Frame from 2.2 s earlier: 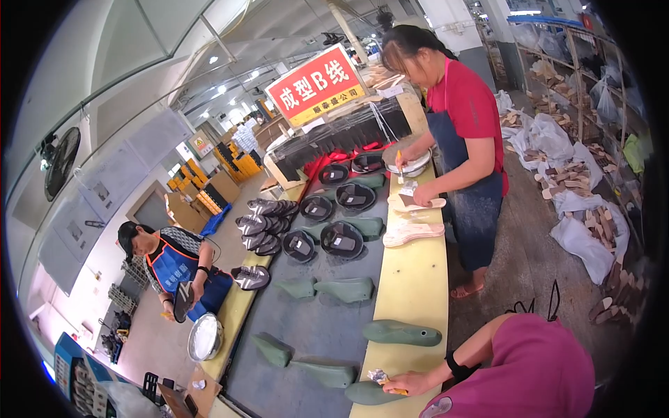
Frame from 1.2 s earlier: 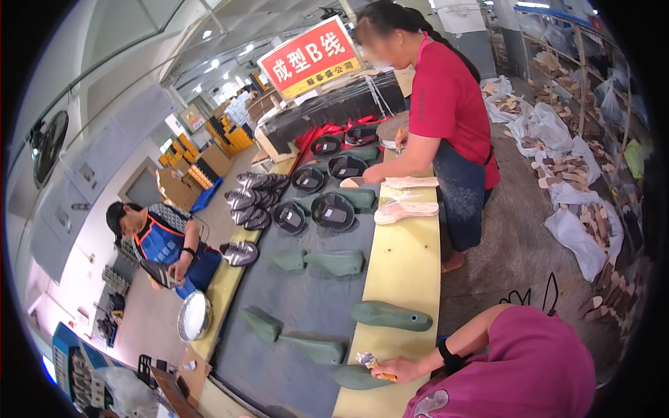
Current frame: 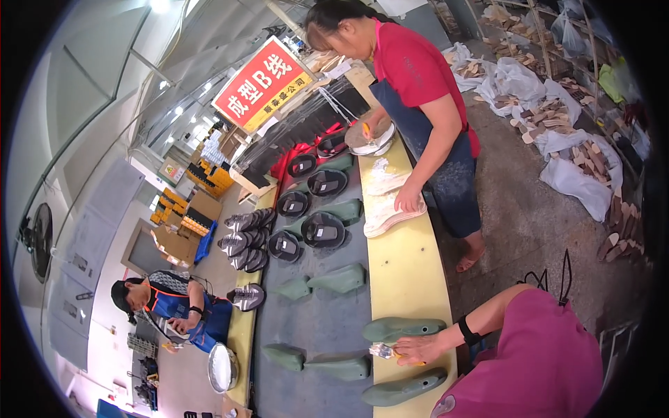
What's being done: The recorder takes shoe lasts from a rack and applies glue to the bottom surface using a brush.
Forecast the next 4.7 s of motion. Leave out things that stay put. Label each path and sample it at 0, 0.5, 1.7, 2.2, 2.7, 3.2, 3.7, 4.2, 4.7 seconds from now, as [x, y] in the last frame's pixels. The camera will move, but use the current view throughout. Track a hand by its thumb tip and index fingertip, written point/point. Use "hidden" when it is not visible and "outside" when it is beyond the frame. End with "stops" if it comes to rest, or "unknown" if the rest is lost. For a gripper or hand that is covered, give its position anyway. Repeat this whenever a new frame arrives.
yellow-handled glue brush: [395, 355] [398, 329] [395, 395] [361, 417] [374, 373] [400, 362] [412, 360] [410, 362] [397, 366]
green shoe last: [403, 389] [403, 389] outside outside outside outside [311, 406] [284, 400] [284, 400]
green shoe last: [403, 328] [406, 330] [400, 400] [400, 400] [400, 400] [400, 400] [400, 400] [400, 400] [404, 410]
left hand: outside outside [415, 414]/outside outside outside outside [352, 404]/[327, 407] [331, 396]/[318, 399] [419, 415]/[389, 413]
right hand: [411, 364]/[403, 362] [414, 340]/[402, 338] [407, 401]/[399, 400] outside [385, 377]/[376, 377] [414, 365]/[402, 368] [426, 363]/[412, 367] [426, 366]/[412, 369] [409, 370]/[400, 370]

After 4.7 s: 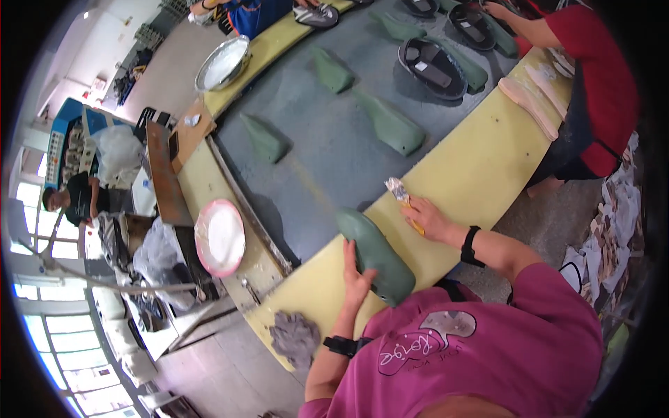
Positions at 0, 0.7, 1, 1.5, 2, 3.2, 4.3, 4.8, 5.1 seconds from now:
yellow-handled glue brush: [406, 205] [393, 218] [379, 210] [398, 213] [399, 213] [254, 265] [247, 272] stops
green shoe last: [375, 256] [364, 273] [354, 288] [332, 231] [329, 181] [344, 167] stops
left hand: [372, 271]/[352, 240] [363, 268]/[356, 243] [354, 286]/[352, 256] [334, 225]/[330, 209] [330, 177]/[309, 176] [317, 323]/[293, 323] [384, 406]/[374, 416] outside outside
right hand: [409, 220]/[405, 212] [392, 212]/[387, 215] [380, 194]/[380, 206] [404, 226]/[397, 220] [406, 232]/[400, 226] [271, 265]/[260, 267] [299, 302]/[278, 305] [340, 413]/[324, 416] outside

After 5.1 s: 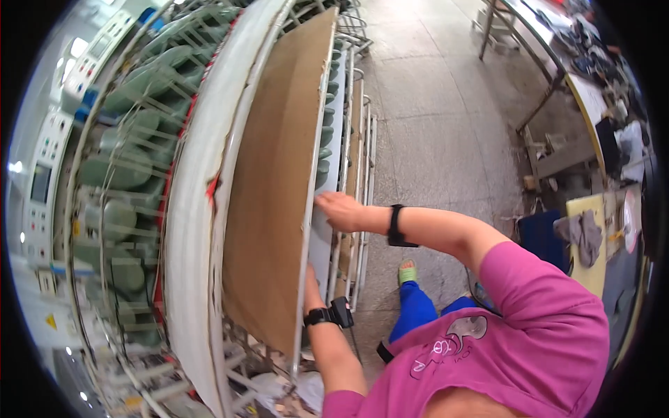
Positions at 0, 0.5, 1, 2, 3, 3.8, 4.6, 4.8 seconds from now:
green shoe last: hidden [308, 251] [397, 216] [587, 290] [597, 291] stops
green shoe last: hidden [327, 212] [524, 265] [569, 347] [576, 348] [583, 347] stops
green shoe last: hidden hidden hidden hidden hidden [309, 257] [319, 274] [364, 275]
left hand: [305, 239]/[297, 227] [314, 262]/[306, 250] [391, 209]/[382, 192] [613, 274]/[607, 266] [574, 295]/[584, 272] [323, 255]/[299, 243] [321, 269]/[314, 272] [379, 285]/[370, 275]
right hand: [341, 208]/[332, 194] [352, 225]/[356, 213] [538, 288]/[538, 279] [546, 378]/[559, 371] [582, 343]/[583, 343] [530, 300]/[530, 301] [501, 289]/[501, 288] [507, 287]/[508, 272]

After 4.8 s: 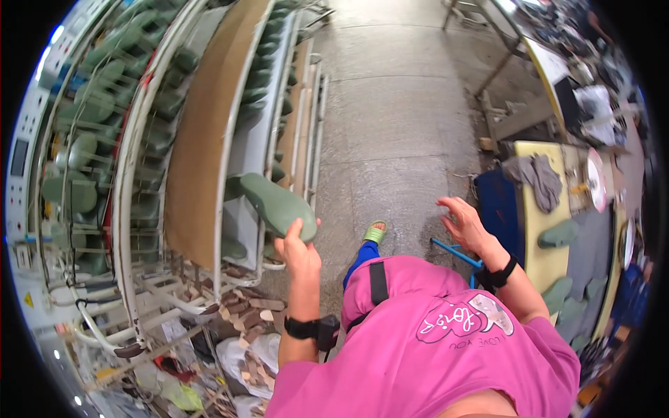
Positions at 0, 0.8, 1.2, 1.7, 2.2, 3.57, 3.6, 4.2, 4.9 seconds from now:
green shoe last: [554, 296] [554, 296] [549, 292] [537, 329] [546, 333] stops
green shoe last: [276, 205] [540, 322] [538, 333] [535, 349] [540, 354] stops
green shoe last: hidden hidden hidden hidden hidden [289, 178] [303, 175] [529, 289] [546, 296]
left hand: [297, 219]/[290, 212] [550, 279]/[550, 268] [529, 309]/[540, 283] [517, 337]/[530, 321] [473, 218]/[467, 204] [284, 218]/[276, 192] [295, 222]/[291, 191] [533, 276]/[534, 271] [549, 230]/[554, 218]
right hand: [444, 220]/[442, 203] [524, 337]/[529, 322] [531, 343]/[527, 331] [522, 348]/[529, 346] [544, 293]/[549, 285] [447, 230]/[448, 210] [448, 229]/[450, 204] [513, 318]/[529, 313] [544, 297]/[550, 298]

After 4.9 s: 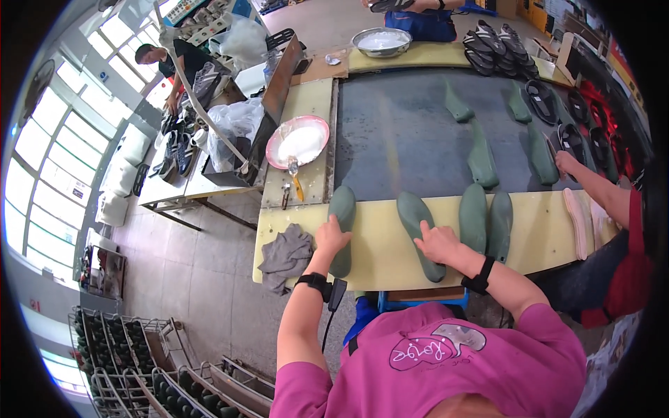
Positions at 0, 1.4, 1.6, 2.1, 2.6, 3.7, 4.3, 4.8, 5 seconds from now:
yellow-handled glue brush: [296, 179] [369, 172] [394, 175] [427, 220] [419, 222] [444, 226] [442, 218] [446, 210] [454, 210]
green shoe last: [341, 228] [327, 225] [348, 219] [367, 227] [380, 208] [403, 113] [419, 96] stops
green shoe last: [420, 234] [417, 232] [417, 232] [417, 232] [417, 232] [417, 232] [438, 198] [436, 214] [430, 220]
left hand: [346, 231]/[334, 220] [345, 234]/[350, 221] [356, 231]/[364, 215] [359, 221]/[357, 214] [373, 266]/[376, 238] [404, 157]/[396, 125] [425, 223]/[420, 212] [424, 236]/[415, 207] [404, 236]/[403, 213]
right hand: [421, 239]/[425, 225] [372, 184]/[370, 181] [392, 184]/[389, 183] [414, 235]/[416, 223] [410, 246]/[409, 227] [430, 252]/[435, 237] [429, 233]/[433, 223] [435, 220]/[439, 210] [444, 217]/[447, 212]

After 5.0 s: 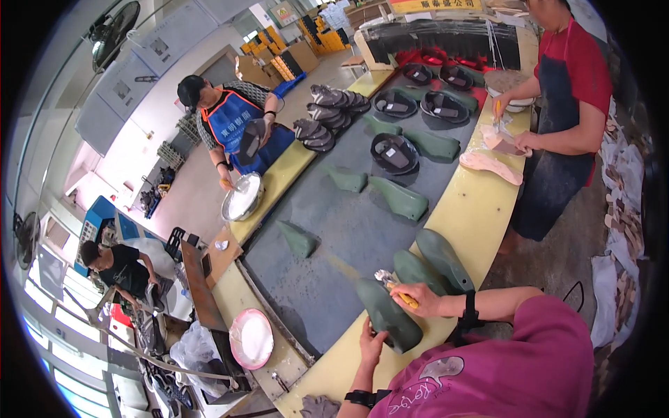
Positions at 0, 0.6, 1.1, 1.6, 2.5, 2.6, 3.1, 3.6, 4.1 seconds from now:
yellow-handled glue brush: [397, 289] [394, 261] [409, 268] [427, 284] [421, 271] stops
green shoe last: [388, 315] [367, 315] [347, 284] [347, 257] [342, 260] stops
left hand: [387, 331]/[370, 315] [376, 326]/[372, 310] [354, 304]/[360, 294] [350, 260]/[333, 261] [359, 353]/[344, 344] stops
right hand: [397, 299]/[395, 293] [393, 264]/[389, 265] [407, 274]/[408, 275] [426, 302]/[421, 294] [425, 289]/[416, 278] stops

